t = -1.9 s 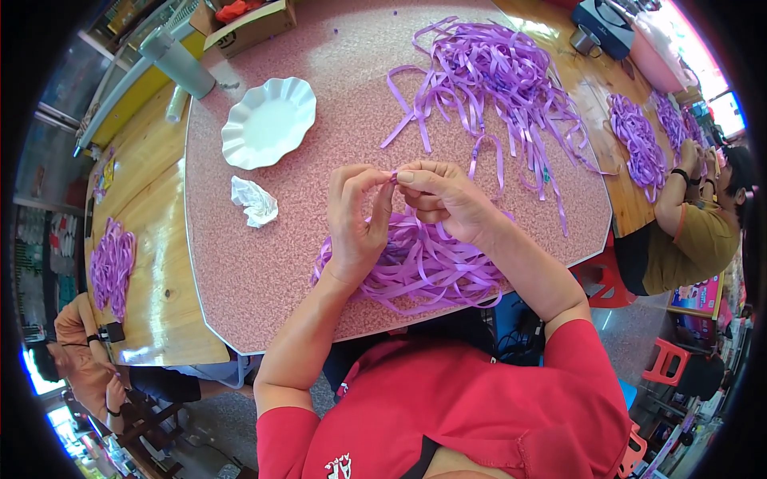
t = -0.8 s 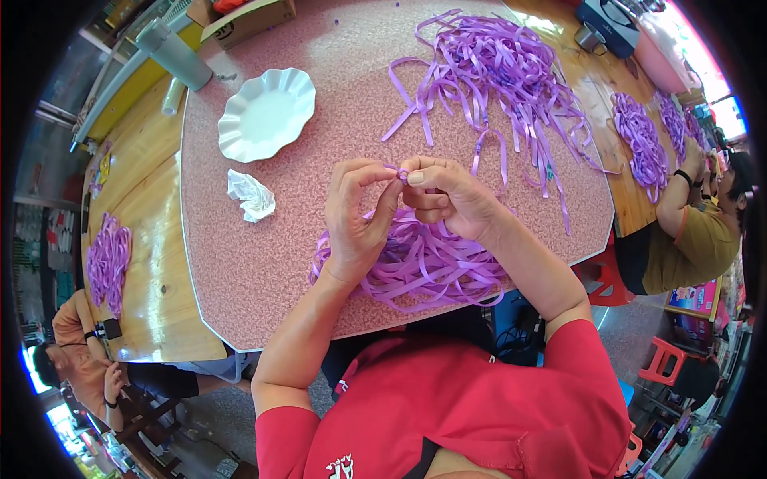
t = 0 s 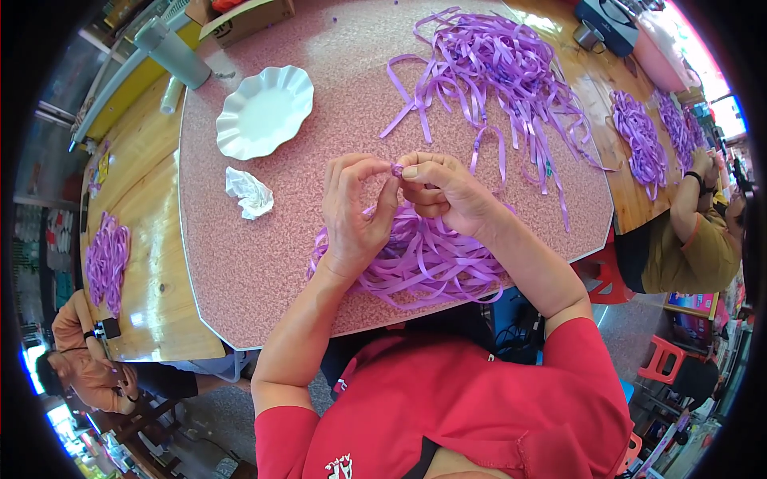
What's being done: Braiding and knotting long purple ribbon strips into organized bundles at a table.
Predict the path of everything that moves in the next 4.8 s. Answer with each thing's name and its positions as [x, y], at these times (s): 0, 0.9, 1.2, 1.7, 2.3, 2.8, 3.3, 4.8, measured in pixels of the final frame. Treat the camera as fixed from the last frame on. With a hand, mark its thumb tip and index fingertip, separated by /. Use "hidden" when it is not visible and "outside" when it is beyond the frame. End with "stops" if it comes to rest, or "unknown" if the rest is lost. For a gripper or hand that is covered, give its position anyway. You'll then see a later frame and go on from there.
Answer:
purple ribbon strip: [397, 169] [392, 167] [396, 167] [393, 171] [392, 168] [394, 167] [401, 178] [404, 186]
left hand: [393, 181]/[387, 166] [389, 177]/[384, 170] [396, 182]/[385, 174] [394, 183]/[384, 176] [392, 180]/[380, 174] [393, 181]/[385, 176] [395, 187]/[390, 181] [403, 190]/[397, 183]
right hand: [408, 168]/[403, 172] [405, 164]/[400, 169] [405, 165]/[399, 168] [403, 169]/[398, 173] [400, 167]/[392, 167] [400, 169]/[393, 169] [411, 180]/[403, 180] [418, 189]/[415, 185]

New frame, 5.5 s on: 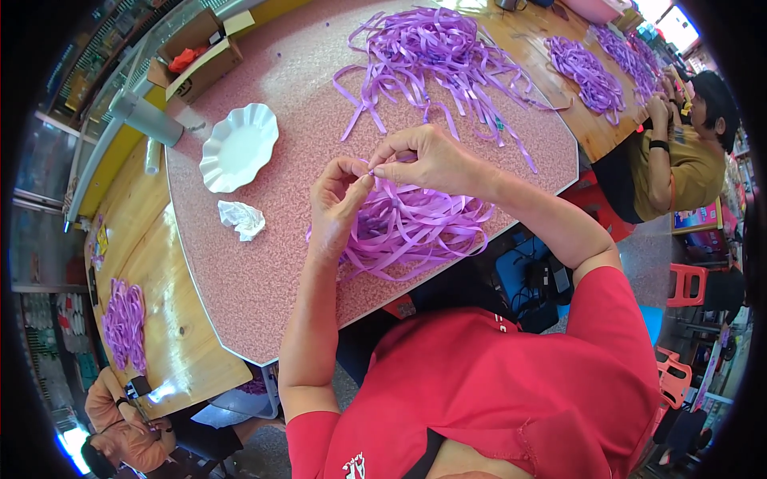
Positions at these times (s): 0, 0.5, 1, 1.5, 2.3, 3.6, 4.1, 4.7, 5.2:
purple ribbon strip: [372, 172] [372, 173] [374, 172] [377, 173] [382, 177] [392, 238] [404, 207] [407, 207] [411, 245]
left hand: [370, 175]/[365, 172] [374, 177]/[369, 174] [375, 178]/[370, 175] [377, 180]/[372, 177] [381, 184]/[376, 180] [386, 246]/[376, 250] [396, 220]/[389, 211] [407, 227]/[396, 212] [407, 250]/[393, 256]
right hand: [383, 172]/[377, 168] [379, 175]/[379, 170] [384, 177]/[382, 171] [384, 179]/[384, 174] [389, 176]/[386, 176] [406, 233]/[404, 226] [416, 197]/[416, 195] [420, 201]/[419, 196] [428, 240]/[427, 237]

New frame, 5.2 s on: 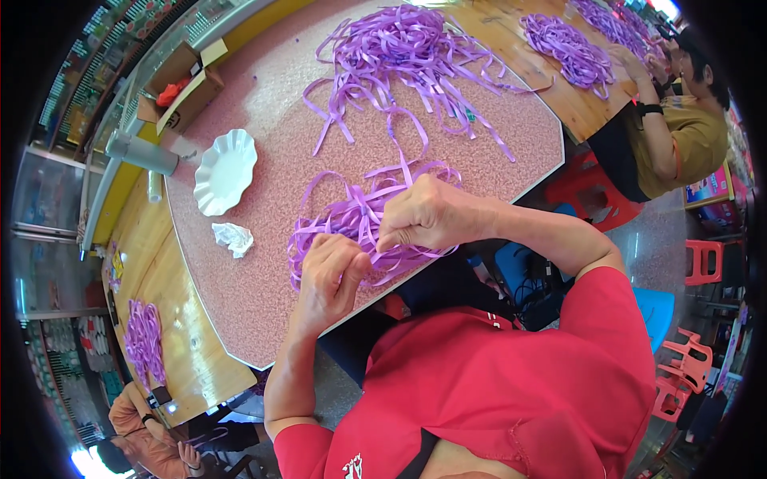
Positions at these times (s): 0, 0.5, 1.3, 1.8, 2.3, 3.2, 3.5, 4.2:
purple ribbon strip: [373, 251] [452, 145] [502, 143] [498, 152] stops
purple ribbon strip: hidden hidden [295, 244] [342, 216] [334, 228] [346, 205] [344, 199] [343, 206]
left hand: [371, 256]/[360, 263] [442, 172]/[441, 145] [292, 246]/[292, 247] [320, 233]/[323, 234] [329, 231]/[329, 234] [257, 185]/[231, 185] [276, 184]/[265, 189] [334, 204]/[340, 210]
right hand: [388, 246]/[389, 242] [482, 117]/[461, 124] [503, 89]/[505, 71] [366, 200]/[365, 190] [355, 231]/[339, 211] [357, 208]/[355, 203] [355, 201]/[352, 194] [355, 208]/[349, 200]

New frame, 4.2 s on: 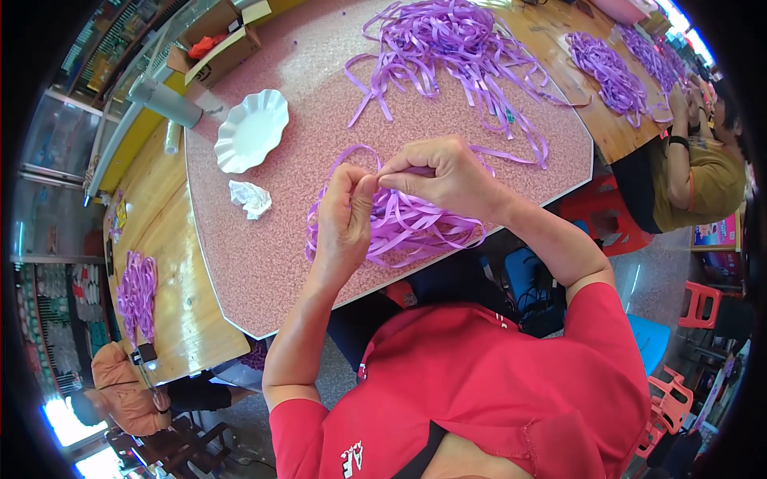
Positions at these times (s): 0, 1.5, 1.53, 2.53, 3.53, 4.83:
left hand: [368, 178]/[372, 185] [382, 195]/[375, 191] [382, 196]/[374, 192] [355, 193]/[350, 186] [351, 174]/[361, 170] [367, 185]/[358, 178]
right hand: [390, 185]/[384, 175] [401, 169]/[393, 161] [400, 167]/[393, 159] [394, 164]/[388, 167] [384, 186]/[381, 177] [380, 174]/[374, 180]

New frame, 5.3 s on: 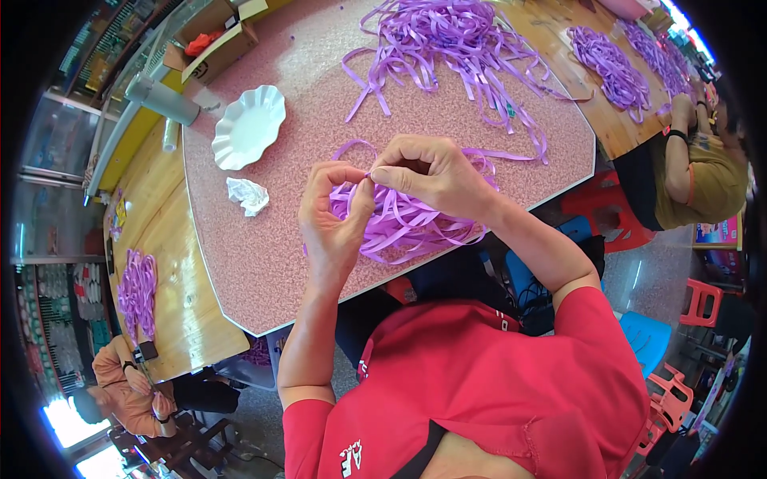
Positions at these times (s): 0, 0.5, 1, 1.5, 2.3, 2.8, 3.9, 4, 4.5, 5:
purple ribbon strip: [368, 175] [368, 170] [369, 169] [367, 173] [376, 158] [385, 153] [390, 167] [390, 170] [367, 241] [366, 223]
left hand: [370, 184]/[360, 177] [364, 181]/[358, 176] [370, 178]/[353, 165] [365, 179]/[359, 174] [376, 168]/[370, 168] [381, 158]/[380, 159] [387, 175]/[378, 163] [395, 184]/[379, 164] [369, 246]/[359, 245] [351, 232]/[350, 217]
right hand: [380, 174]/[373, 173] [379, 157]/[372, 172] [382, 158]/[377, 173] [380, 177]/[369, 167] [391, 165]/[385, 158] [395, 156]/[388, 150] [409, 162]/[404, 157] [408, 166]/[403, 162] [382, 237]/[386, 230] [387, 220]/[389, 217]

